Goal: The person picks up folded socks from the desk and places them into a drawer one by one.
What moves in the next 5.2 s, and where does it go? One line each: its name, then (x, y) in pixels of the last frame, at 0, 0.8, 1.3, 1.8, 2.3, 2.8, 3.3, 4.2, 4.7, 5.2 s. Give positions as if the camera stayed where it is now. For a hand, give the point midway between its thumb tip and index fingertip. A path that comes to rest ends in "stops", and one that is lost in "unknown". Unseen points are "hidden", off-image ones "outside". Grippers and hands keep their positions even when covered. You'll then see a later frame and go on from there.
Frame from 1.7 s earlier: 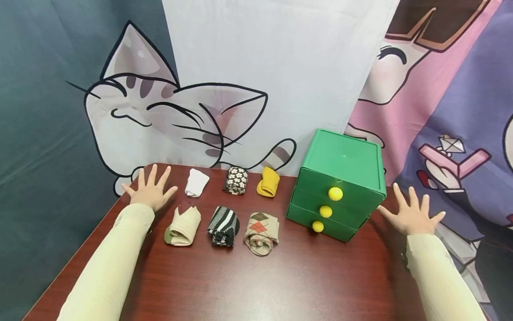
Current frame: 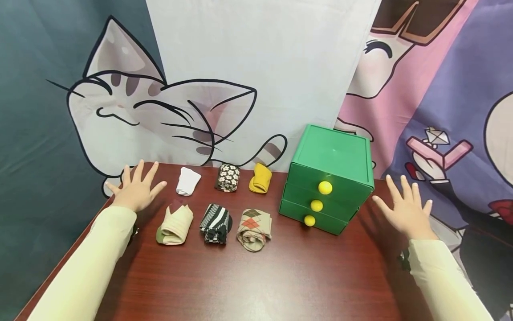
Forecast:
green drawer with yellow knob: (325, 185) (325, 185) (325, 185) (325, 185) (326, 186) (327, 189) (325, 199) (324, 224) (323, 226) (322, 232)
left hand: (159, 171) (210, 170) (275, 188) (312, 190) (327, 189) (327, 192) (326, 204) (324, 232) (322, 236) (318, 243)
right hand: (384, 186) (385, 176) (372, 172) stops

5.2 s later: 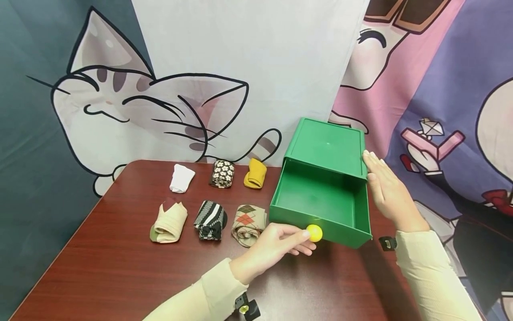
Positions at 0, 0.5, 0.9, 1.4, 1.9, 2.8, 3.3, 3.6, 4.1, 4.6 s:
beige argyle folded socks: (248, 224) (248, 224) (248, 224) (254, 222) (254, 223) (245, 196) (245, 173) (262, 163) (312, 170) (335, 188)
left hand: (312, 240) (273, 229) (246, 210) (247, 217) (249, 222) (242, 193) (242, 167) (257, 157) (306, 162) (329, 181)

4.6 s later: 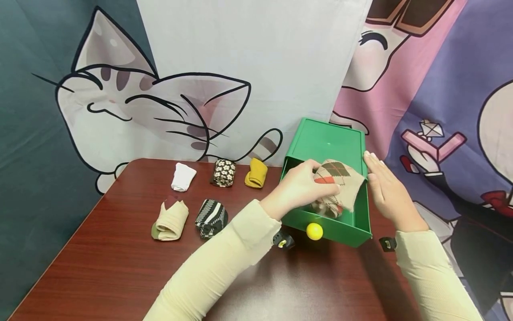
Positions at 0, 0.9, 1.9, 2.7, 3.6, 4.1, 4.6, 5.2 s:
beige argyle folded socks: (337, 187) (343, 204) stops
left hand: (330, 181) (328, 202) (306, 176) (221, 180) (207, 206) (211, 211) (213, 209) (217, 208)

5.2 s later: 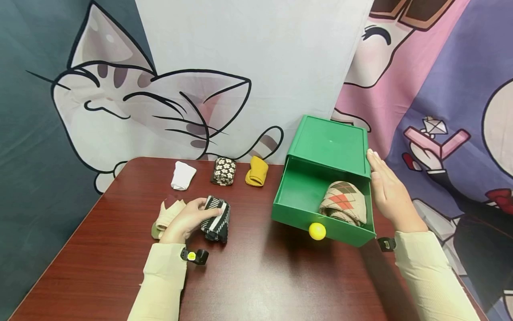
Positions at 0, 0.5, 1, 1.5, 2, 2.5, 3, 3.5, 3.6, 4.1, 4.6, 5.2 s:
black and white striped folded socks: (216, 219) (226, 211) (236, 200) (252, 176) (282, 166) (303, 180) (310, 186) (311, 189) (306, 189) (300, 185) stops
left hand: (217, 207) (224, 199) (233, 186) (249, 161) (282, 151) (303, 162) (308, 171) (307, 173) (303, 170) (291, 170) (289, 201) (304, 234)

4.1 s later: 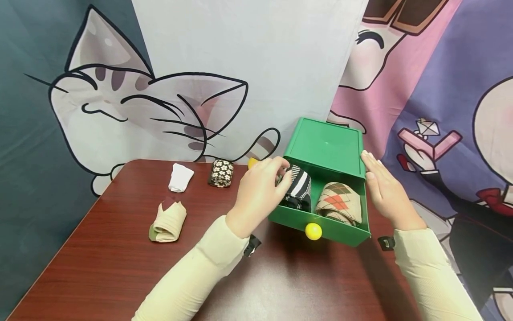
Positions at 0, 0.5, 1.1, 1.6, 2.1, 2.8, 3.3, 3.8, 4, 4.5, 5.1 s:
green drawer with yellow knob: (316, 226) (316, 226) (316, 226) (316, 225) (317, 208) (319, 187) (319, 179) stops
left hand: (288, 171) (285, 201) (300, 234) (313, 238) (315, 221) (317, 194) (319, 185) (311, 189) (306, 195) (309, 202) (312, 204)

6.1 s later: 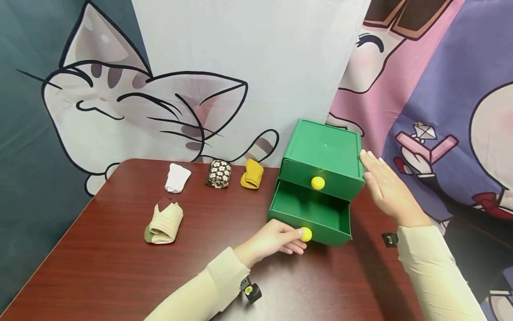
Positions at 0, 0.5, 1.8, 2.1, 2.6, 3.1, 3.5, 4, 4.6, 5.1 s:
green drawer with yellow knob: (308, 229) (305, 247) (303, 254) stops
cream folded socks with maroon and green patches: (164, 222) (164, 222) (164, 222) (164, 222) (164, 222) (168, 221) (169, 221) (171, 221) (189, 210) (208, 205)
left hand: (306, 239) (302, 259) (246, 244) (206, 207) (163, 200) (159, 218) (159, 220) (164, 218) (185, 202) (203, 199)

